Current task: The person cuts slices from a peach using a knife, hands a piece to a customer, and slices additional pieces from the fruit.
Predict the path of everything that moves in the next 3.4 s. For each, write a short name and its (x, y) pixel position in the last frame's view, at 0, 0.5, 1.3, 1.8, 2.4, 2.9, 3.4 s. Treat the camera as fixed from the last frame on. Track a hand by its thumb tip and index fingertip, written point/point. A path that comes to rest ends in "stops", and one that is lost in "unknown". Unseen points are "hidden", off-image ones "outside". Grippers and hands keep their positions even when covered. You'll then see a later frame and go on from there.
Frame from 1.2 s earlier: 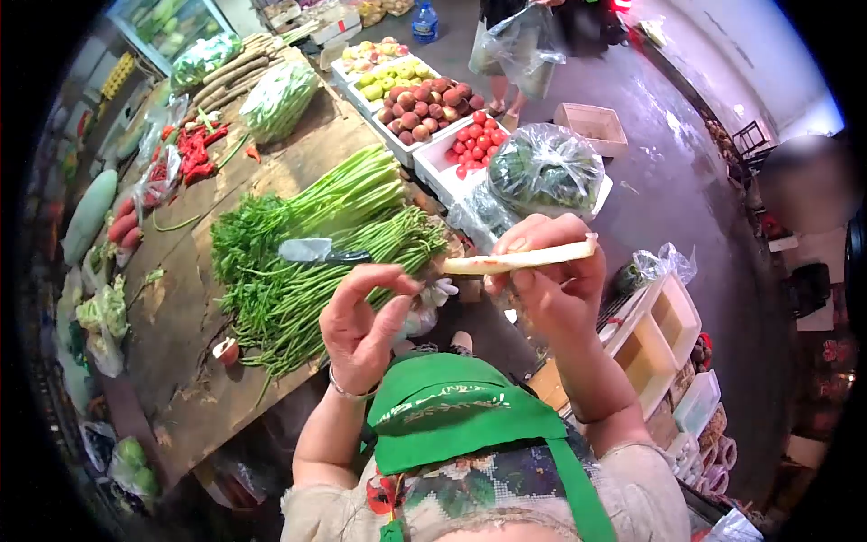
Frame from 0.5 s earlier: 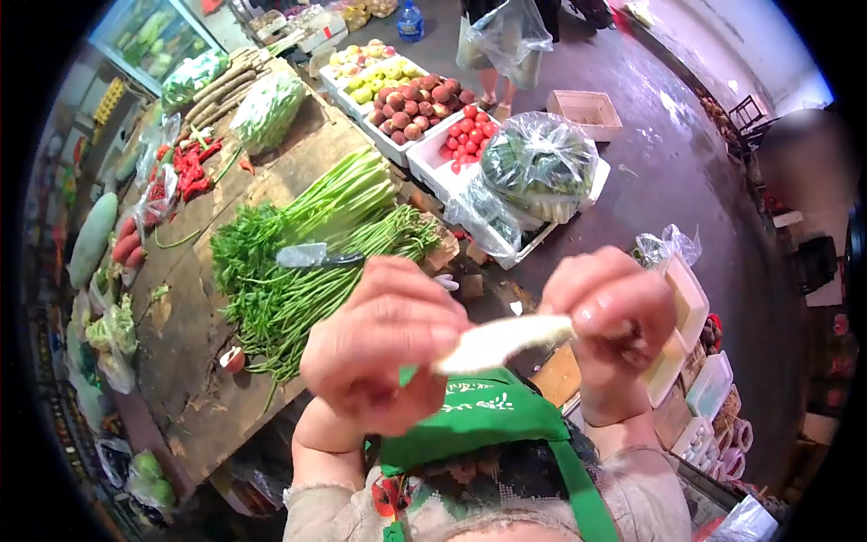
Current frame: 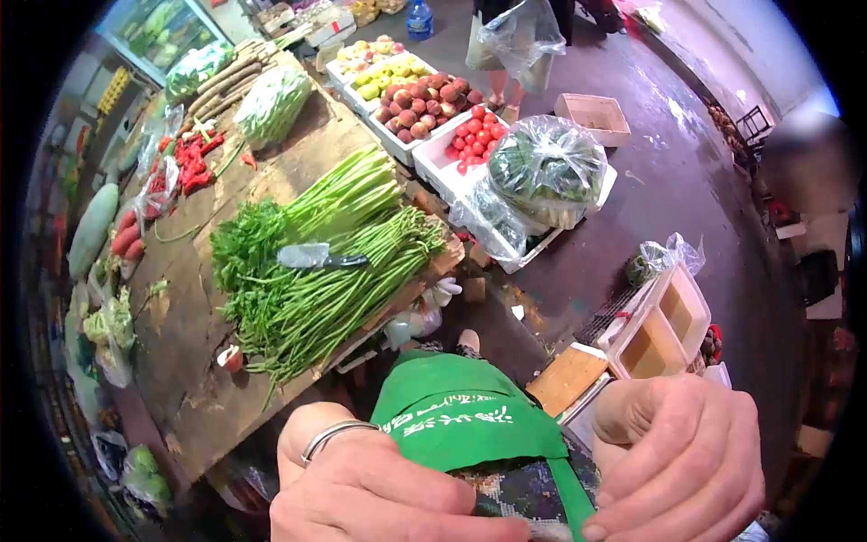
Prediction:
left hand: outside (497, 536)/(506, 535) (381, 330)/(379, 322) (402, 342)/(395, 323) (353, 350)/(343, 331) (236, 363)/(203, 346) (239, 345)/(221, 336)
right hand: outside/(661, 539) (657, 525)/(663, 519) (753, 266)/(754, 260) (558, 325)/(554, 315) (365, 273)/(357, 261) (336, 268)/(331, 253) (350, 296)/(355, 278)

